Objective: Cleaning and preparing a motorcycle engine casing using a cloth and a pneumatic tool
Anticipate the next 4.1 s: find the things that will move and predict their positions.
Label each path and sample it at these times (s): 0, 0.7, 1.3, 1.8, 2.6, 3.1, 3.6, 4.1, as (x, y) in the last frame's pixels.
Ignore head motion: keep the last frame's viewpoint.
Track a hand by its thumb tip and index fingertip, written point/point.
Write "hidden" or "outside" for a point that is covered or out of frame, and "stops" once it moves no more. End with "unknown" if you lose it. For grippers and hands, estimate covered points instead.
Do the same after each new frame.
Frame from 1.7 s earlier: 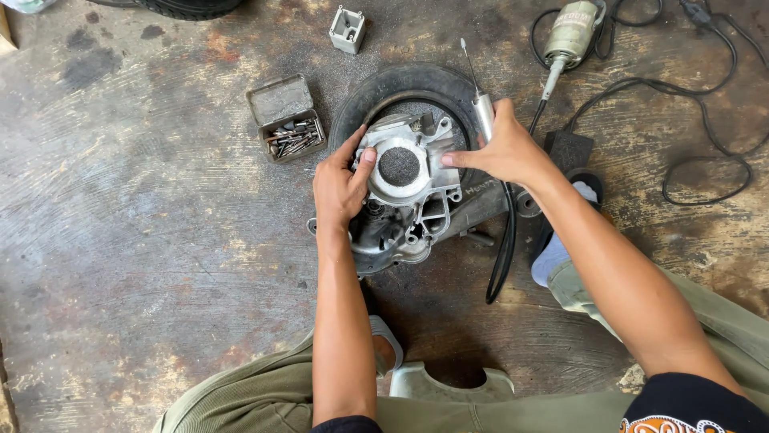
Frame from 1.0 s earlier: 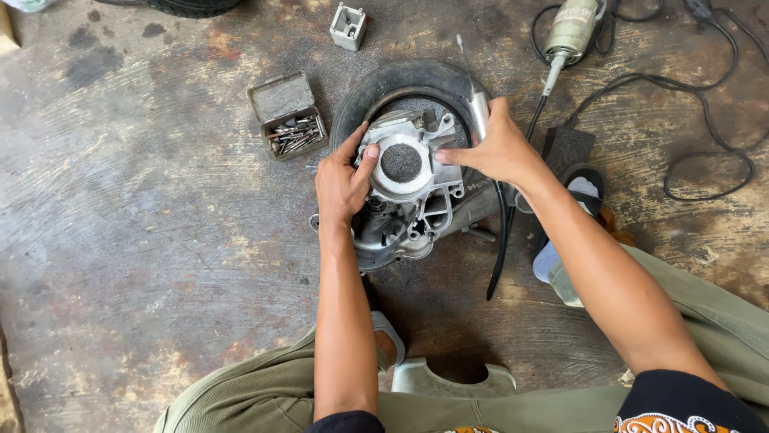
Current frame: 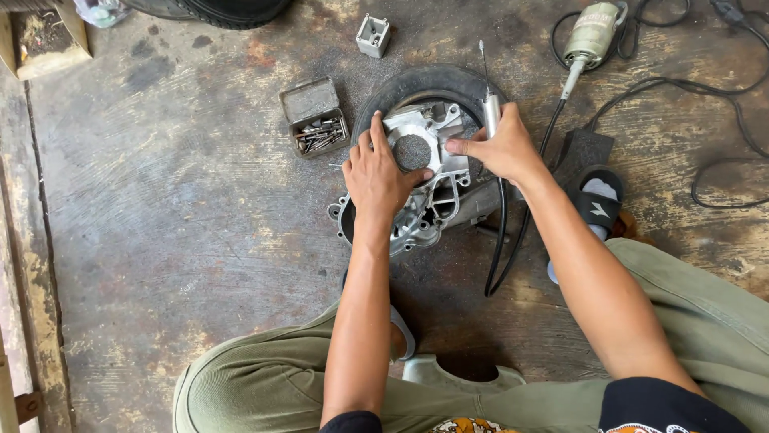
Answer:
grey metal engine casing: (416, 180) (414, 180) (412, 178) (412, 176) (416, 183) (418, 183) (421, 143) (414, 139)
silver rotary grinder handpiece with flexible shaft: (491, 115) (493, 115) (489, 115) (486, 115) (489, 124) (492, 135) (504, 128) (501, 125)
left hand: (429, 177)/(375, 115) (356, 152)/(354, 151) (382, 148)/(369, 138) (379, 142)/(365, 135) (403, 140)/(397, 124) (420, 144)/(417, 141) (439, 146)/(432, 145) (426, 145)/(413, 111)
right hand: (450, 141)/(492, 119) (449, 138)/(489, 120) (447, 133)/(485, 120) (446, 131)/(483, 118) (449, 147)/(480, 131) (455, 156)/(483, 135) (467, 146)/(491, 127) (467, 143)/(492, 128)

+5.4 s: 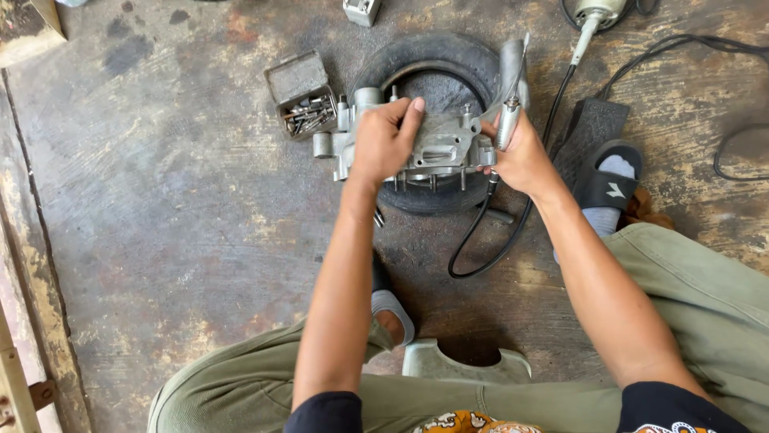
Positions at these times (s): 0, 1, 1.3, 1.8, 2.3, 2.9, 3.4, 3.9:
grey metal engine casing: (417, 141) (422, 142) (420, 131) (418, 124) (419, 124) (396, 104) (397, 106) (402, 107)
silver rotary grinder handpiece with flexible shaft: (507, 125) (520, 136) (520, 121) (520, 98) (520, 101) (518, 103) (526, 111) (525, 111)
left hand: (418, 106)/(412, 134) (407, 106)/(409, 142) (404, 85)/(408, 125) (398, 67)/(403, 110) (399, 68)/(404, 113) (401, 103)/(403, 132) (421, 114)/(420, 141) (419, 117)/(421, 139)
right hand: (474, 147)/(497, 127) (482, 147)/(500, 138) (480, 123)/(498, 122) (478, 99)/(496, 94) (478, 102)/(497, 94) (482, 116)/(512, 95) (492, 127)/(514, 112) (492, 131)/(512, 105)

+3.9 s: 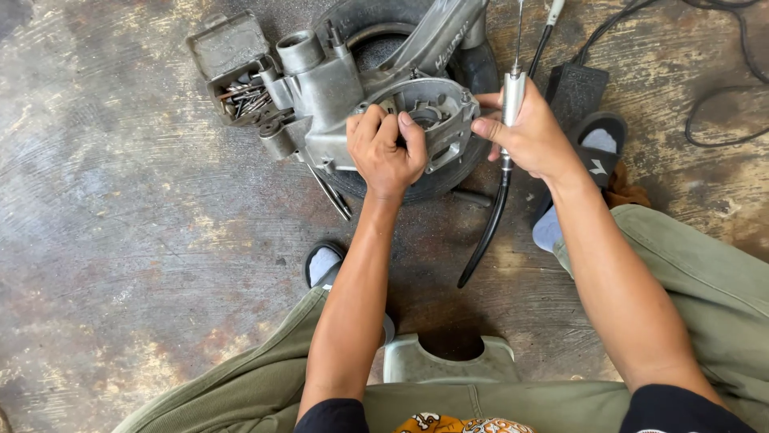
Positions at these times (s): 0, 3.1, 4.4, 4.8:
grey metal engine casing: (377, 99) (379, 105) (377, 112) (375, 114)
silver rotary grinder handpiece with flexible shaft: (512, 102) outside (583, 246) (563, 244)
left hand: (402, 113)/(405, 138) (407, 118)/(407, 141) (414, 125)/(413, 151) (417, 128)/(414, 155)
right hand: (477, 125)/(496, 95) outside (558, 257)/(583, 227) (542, 243)/(557, 225)

